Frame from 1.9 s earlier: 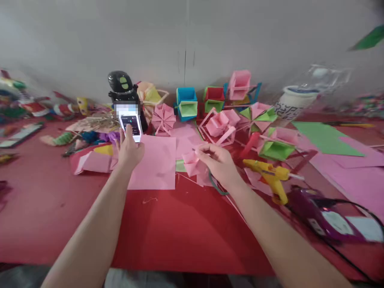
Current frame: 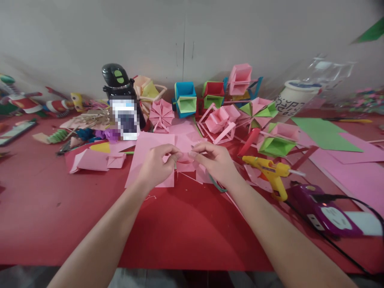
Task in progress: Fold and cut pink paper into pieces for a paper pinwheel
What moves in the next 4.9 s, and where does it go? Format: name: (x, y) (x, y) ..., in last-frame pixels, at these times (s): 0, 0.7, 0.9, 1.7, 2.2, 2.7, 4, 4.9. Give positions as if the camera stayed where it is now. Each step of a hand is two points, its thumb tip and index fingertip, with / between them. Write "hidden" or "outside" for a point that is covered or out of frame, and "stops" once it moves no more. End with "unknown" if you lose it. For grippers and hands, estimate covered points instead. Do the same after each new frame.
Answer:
left hand: (179, 153)/(182, 158) (185, 153)/(182, 149) (180, 147)/(180, 147) (181, 145)/(180, 143) (181, 147)/(173, 153) (175, 141)/(173, 146) (182, 147)/(180, 145) (186, 153)/(185, 152)
right hand: (190, 153)/(191, 156) (196, 147)/(197, 149) (194, 150)/(197, 152) (191, 154)/(193, 159) (190, 158)/(191, 161) (190, 159)/(192, 163) (190, 153)/(197, 159) (196, 156)/(194, 155)

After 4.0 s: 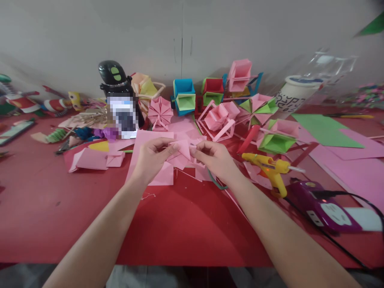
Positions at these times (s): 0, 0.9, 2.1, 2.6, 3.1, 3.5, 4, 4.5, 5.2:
folded pink paper piece: (181, 153) (188, 157) (217, 184) (212, 181) (208, 177) (205, 175) (206, 176) (210, 178) (219, 178)
left hand: (181, 145)/(179, 143) (184, 150)/(184, 149) (213, 176)/(209, 180) (209, 167)/(208, 174) (211, 168)/(207, 166) (206, 161)/(201, 168) (209, 166)/(202, 166) (215, 173)/(210, 167) (214, 174)/(212, 177)
right hand: (189, 151)/(196, 156) (195, 153)/(193, 153) (223, 176)/(229, 184) (221, 178)/(222, 184) (219, 172)/(223, 171) (215, 179)/(215, 183) (213, 180)/(218, 176) (218, 180)/(216, 172) (212, 191)/(215, 171)

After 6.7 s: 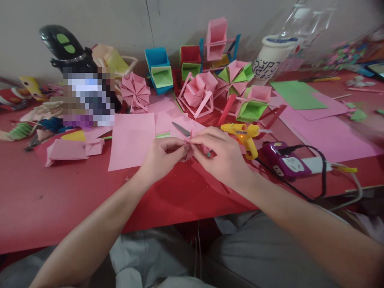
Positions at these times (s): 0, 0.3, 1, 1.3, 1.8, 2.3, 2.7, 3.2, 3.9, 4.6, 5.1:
folded pink paper piece: (189, 149) (188, 145) (194, 135) (195, 138) (194, 138) (189, 137) (184, 135) (184, 136) (153, 122) (157, 134) (158, 128)
left hand: (191, 147)/(192, 153) (189, 142)/(191, 145) (179, 134)/(181, 146) (182, 137)/(180, 149) (182, 140)/(183, 145) (187, 139)/(178, 152) (179, 132)/(177, 143) (177, 133)/(171, 149) (157, 126)/(144, 137) (162, 135)/(149, 143) unknown
right hand: (197, 145)/(188, 146) (193, 150)/(183, 141) (194, 135)/(189, 131) (190, 144)/(192, 146) (189, 146)/(193, 149) unknown

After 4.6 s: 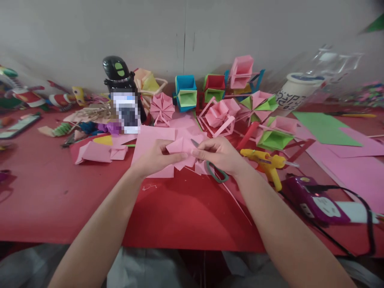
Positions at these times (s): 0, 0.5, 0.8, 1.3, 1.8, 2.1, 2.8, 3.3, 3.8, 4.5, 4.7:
folded pink paper piece: (182, 152) (184, 147) (185, 145) (175, 145) (185, 154) (186, 157) (185, 162) (184, 156) (183, 155) (181, 147) (181, 147)
right hand: (190, 153)/(195, 159) (189, 143)/(194, 151) (190, 146)/(197, 154) (202, 136)/(208, 147) (189, 147)/(196, 157) (189, 147)/(194, 156) (186, 153)/(195, 161) (187, 147)/(196, 158) (186, 150)/(194, 159) (188, 146)/(185, 140) (188, 147)/(183, 139)

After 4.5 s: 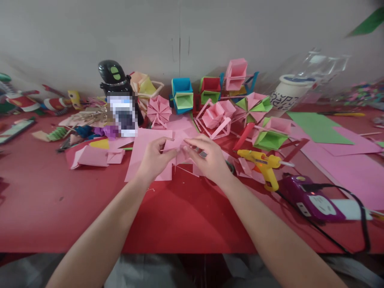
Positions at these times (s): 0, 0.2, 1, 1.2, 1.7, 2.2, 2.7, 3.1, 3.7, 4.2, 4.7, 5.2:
folded pink paper piece: (179, 150) (178, 149) (178, 147) (178, 146) (179, 146) (182, 146) (182, 149) (184, 152) (182, 163) stops
right hand: (185, 148)/(182, 142) (185, 149)/(181, 142) (187, 150)/(180, 141) (188, 150)/(181, 140) (188, 150)/(181, 141) (189, 148)/(186, 139) (190, 149)/(188, 147) (188, 152)/(189, 153) (192, 159)/(184, 159) (185, 164)/(182, 165) (191, 165)/(184, 170) (189, 164)/(182, 167)

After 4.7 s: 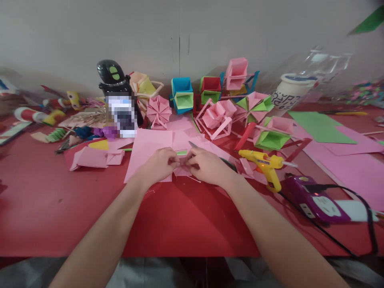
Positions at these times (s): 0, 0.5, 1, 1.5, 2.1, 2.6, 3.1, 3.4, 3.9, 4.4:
folded pink paper piece: (182, 166) (181, 165) (181, 164) (181, 157) (182, 157) (183, 148) stops
left hand: (175, 163)/(177, 167) (172, 164)/(178, 163) (174, 163)/(179, 161) (177, 152)/(178, 159) (179, 153)/(178, 156) (181, 151)/(183, 155) (178, 151)/(183, 156) (178, 149)/(180, 155) (181, 149)/(183, 152) (181, 151)/(183, 155)
right hand: (191, 166)/(184, 171) (189, 165)/(182, 168) (185, 162)/(184, 162) (185, 156)/(183, 154) (186, 156)/(184, 156) (184, 154)/(182, 154) (185, 155)/(183, 157) (184, 153)/(184, 152) (187, 152)/(186, 154) (189, 151)/(184, 152)

